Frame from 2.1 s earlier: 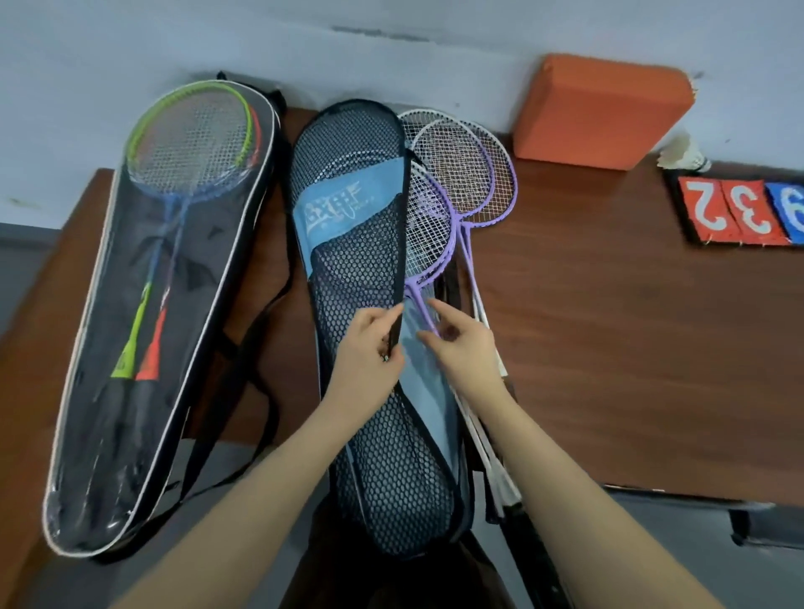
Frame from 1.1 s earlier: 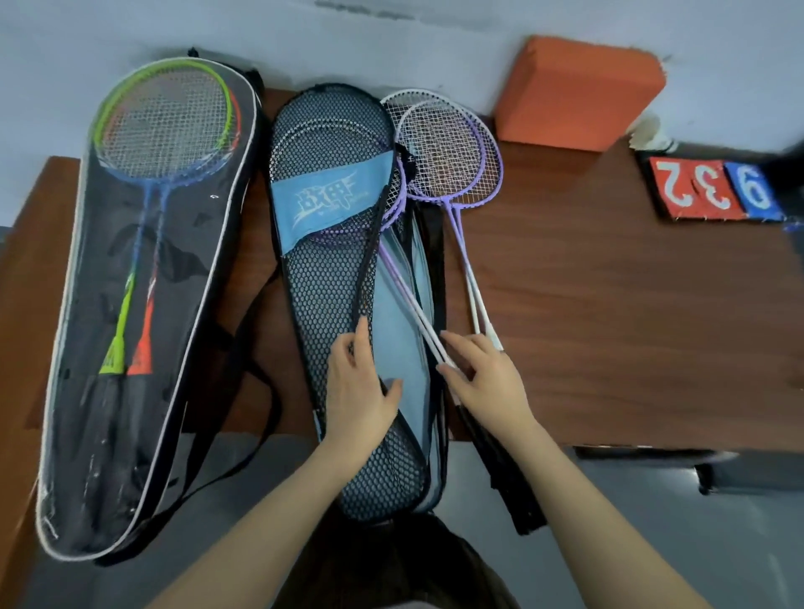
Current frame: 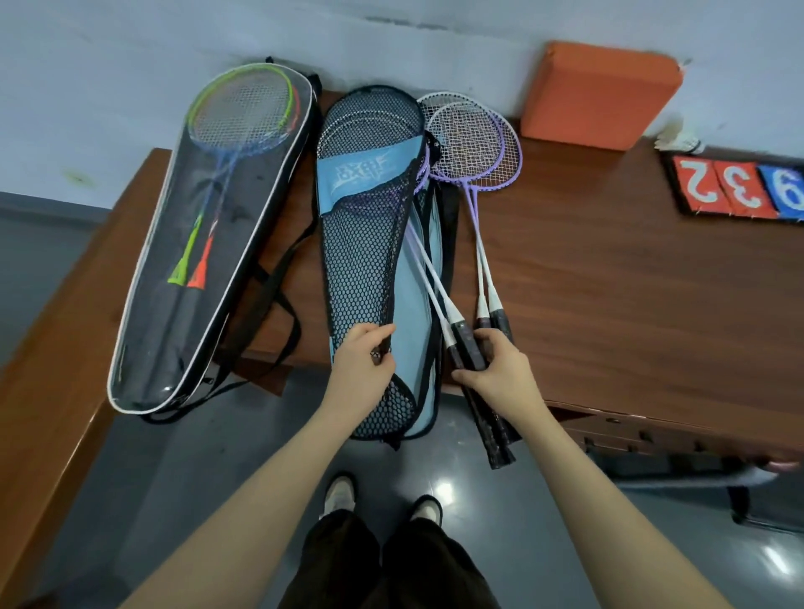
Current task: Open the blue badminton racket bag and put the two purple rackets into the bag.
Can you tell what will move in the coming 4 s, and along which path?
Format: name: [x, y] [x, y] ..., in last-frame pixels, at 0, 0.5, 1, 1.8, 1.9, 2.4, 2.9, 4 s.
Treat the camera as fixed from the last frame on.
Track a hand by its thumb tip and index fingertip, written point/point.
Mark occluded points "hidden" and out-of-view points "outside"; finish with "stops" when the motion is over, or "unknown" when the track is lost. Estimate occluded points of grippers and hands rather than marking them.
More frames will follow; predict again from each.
blue mesh racket bag: [373, 255] [360, 254] [344, 251] [346, 258] [343, 259] [334, 256] [337, 252] [353, 250]
pair of purple rackets: [421, 257] [394, 242] [378, 245] [363, 251] [358, 251] [340, 251] [343, 245] [360, 234]
left hand: [387, 352]/[394, 321] [374, 347]/[383, 308] [348, 360]/[356, 325] [380, 419]/[351, 357] [376, 415]/[350, 355] [353, 405]/[328, 344] [359, 393]/[332, 334] [379, 358]/[351, 303]
right hand: [452, 372]/[471, 331] [391, 325]/[421, 296] [382, 341]/[402, 326] [381, 374]/[371, 360] [401, 372]/[393, 362] [381, 342]/[388, 342] [424, 340]/[418, 338] [398, 372]/[415, 356]

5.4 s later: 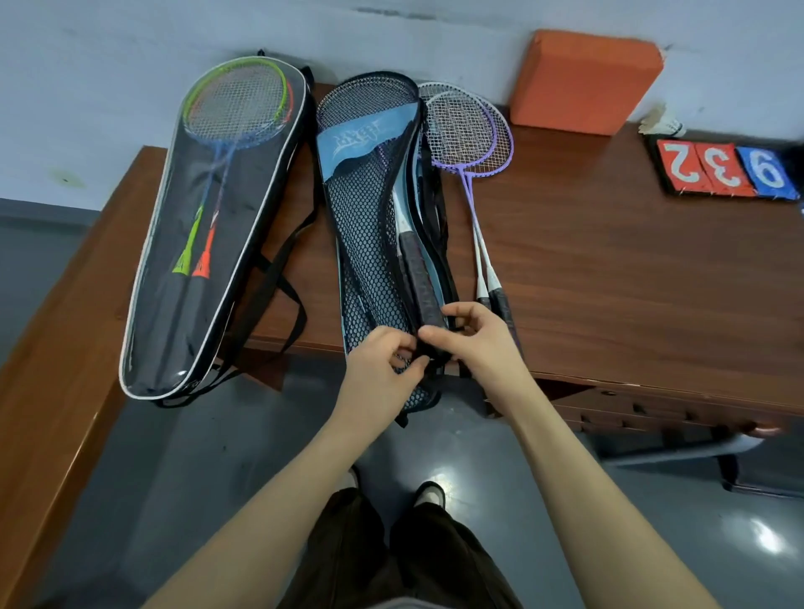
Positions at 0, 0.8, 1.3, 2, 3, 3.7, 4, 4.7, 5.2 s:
blue mesh racket bag: [386, 226] [383, 228] [417, 226] [392, 214] [385, 210] [387, 180] [376, 166] stops
pair of purple rackets: [398, 207] [390, 215] [426, 220] [406, 205] [394, 214] [386, 184] [379, 174] [378, 168] [386, 176]
left hand: [425, 358]/[419, 350] [421, 351]/[421, 332] [459, 332]/[454, 304] [371, 208]/[353, 187] [376, 177]/[373, 185] [385, 117]/[387, 100] [373, 113]/[376, 92] [374, 110]/[376, 90] [387, 93]/[396, 95]
right hand: [422, 329]/[439, 310] [432, 323]/[429, 310] [508, 333]/[509, 320] [427, 206]/[441, 199] [410, 181]/[410, 179] [416, 126]/[412, 120] [406, 93]/[411, 82] [407, 84]/[404, 84] [409, 102]/[403, 106]

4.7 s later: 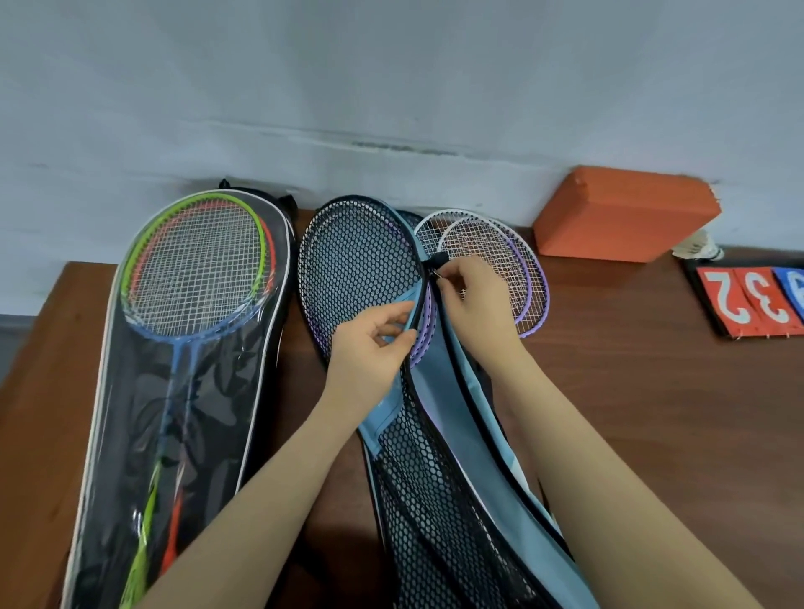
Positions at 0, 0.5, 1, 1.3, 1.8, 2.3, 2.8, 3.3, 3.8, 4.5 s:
blue mesh racket bag: [415, 402] [424, 417] [443, 435] [444, 452] [447, 441] [484, 478] [493, 500] [542, 563] [556, 523] [587, 502]
pair of purple rackets: [421, 408] [437, 430] [448, 449] [448, 466] [452, 449] [488, 494] [500, 499] [545, 562] [559, 522] [592, 505]
left hand: [411, 329]/[411, 299] [427, 305]/[436, 300] [433, 285]/[436, 285] [477, 373]/[480, 366] [469, 344]/[473, 345] [518, 448]/[526, 427] [500, 430]/[502, 425] [611, 600]/[594, 572] [577, 506]/[574, 496] [695, 535]/[690, 521]
right hand: [446, 278]/[440, 274] [458, 317]/[449, 318] [494, 376]/[485, 378] [501, 394]/[499, 396] [531, 427]/[523, 428] [548, 468]/[540, 472] [594, 532]/[587, 540] [625, 598]/outside outside outside

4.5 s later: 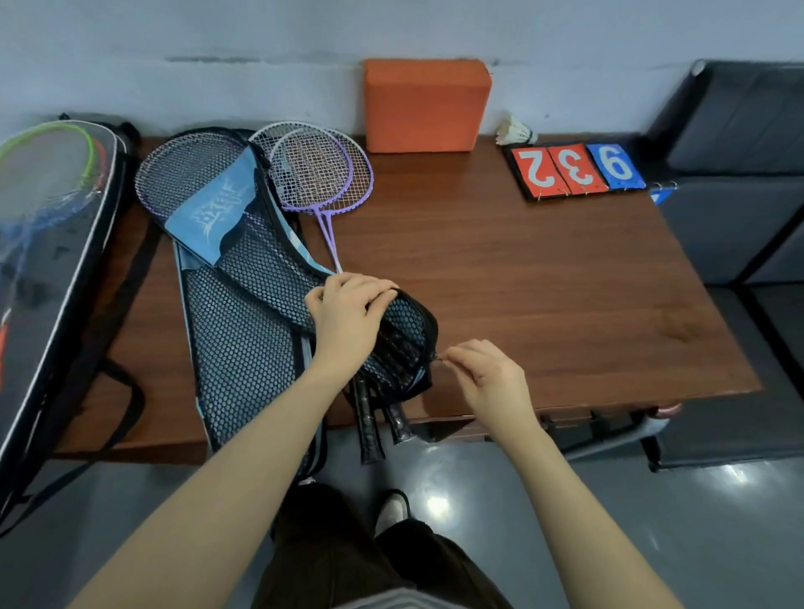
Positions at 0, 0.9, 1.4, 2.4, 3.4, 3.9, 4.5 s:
blue mesh racket bag: [283, 257] [273, 263] [243, 293] [136, 290] outside outside outside
pair of purple rackets: [289, 261] [278, 256] [244, 287] [130, 277] outside outside outside
left hand: [389, 286]/[396, 284] [321, 324]/[290, 302] [239, 347]/[211, 332] [66, 280]/[53, 248] outside outside [82, 374]/[90, 361]
right hand: [448, 360]/[443, 359] [392, 309]/[381, 289] [302, 325]/[289, 284] [172, 259]/[163, 230] outside [3, 314]/[14, 290] [177, 365]/[198, 339]

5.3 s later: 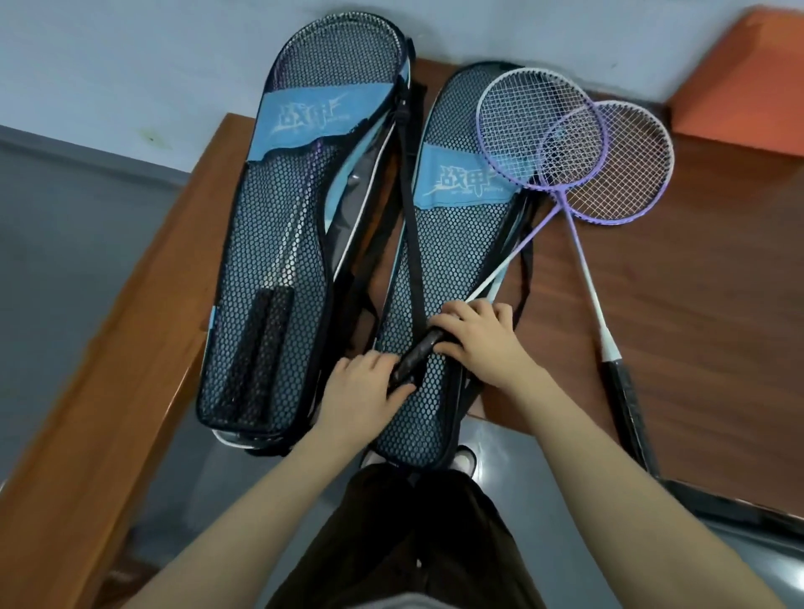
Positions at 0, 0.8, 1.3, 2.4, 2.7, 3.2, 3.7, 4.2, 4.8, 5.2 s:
blue mesh racket bag: [450, 257] [450, 257] [450, 257] [492, 276] [500, 285] [519, 308] [492, 313] [510, 298] [538, 277] [511, 282]
purple and white racket: [521, 245] [559, 247] [587, 281] [607, 293] stops
left hand: [410, 386]/[394, 369] [414, 443]/[408, 399] [481, 472]/[471, 428] [454, 317]/[440, 305] [542, 255]/[532, 233] [567, 257]/[574, 236] [500, 256]/[506, 230] [510, 213]/[533, 172] [539, 216]/[549, 183] [536, 226]/[544, 197]
right hand: [434, 343]/[432, 316] [449, 340]/[494, 303] [520, 402]/[545, 363] [538, 302]/[560, 271] [529, 305]/[549, 280] [572, 301]/[588, 287] [527, 295]/[515, 271] [573, 264]/[564, 226] [609, 264]/[608, 224] [633, 296]/[630, 274]

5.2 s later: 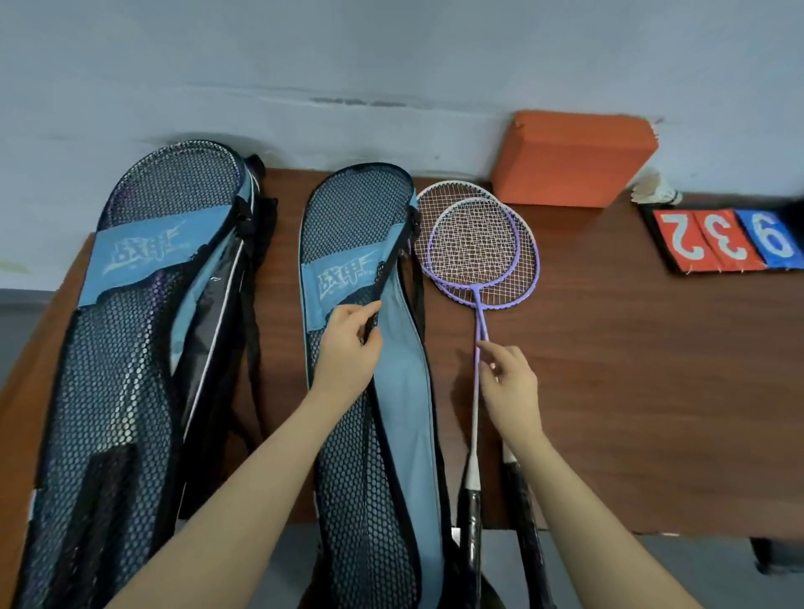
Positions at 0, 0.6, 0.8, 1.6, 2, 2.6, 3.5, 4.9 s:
blue mesh racket bag: [371, 377] [363, 376] [356, 368] [355, 360] [381, 367] [403, 361] [433, 387] [446, 366]
purple and white racket: [477, 352] [479, 364] [479, 369] [491, 347] [532, 369] [537, 420] [528, 449] [509, 411]
purple and white racket: [491, 364] [485, 372] [481, 374] [497, 355] [540, 372] [554, 423] [546, 453] [518, 411]
left hand: [375, 325]/[378, 296] [384, 320]/[380, 296] [385, 322]/[379, 299] [366, 313]/[367, 286] [386, 298]/[380, 273] [421, 302]/[411, 279] [459, 333]/[456, 303] [432, 308]/[431, 287]
right hand: [483, 363]/[477, 342] [484, 391]/[484, 362] [479, 397]/[484, 371] [489, 352]/[496, 321] [547, 392]/[536, 349] [560, 440]/[544, 410] [527, 454]/[512, 432] [508, 410]/[501, 385]

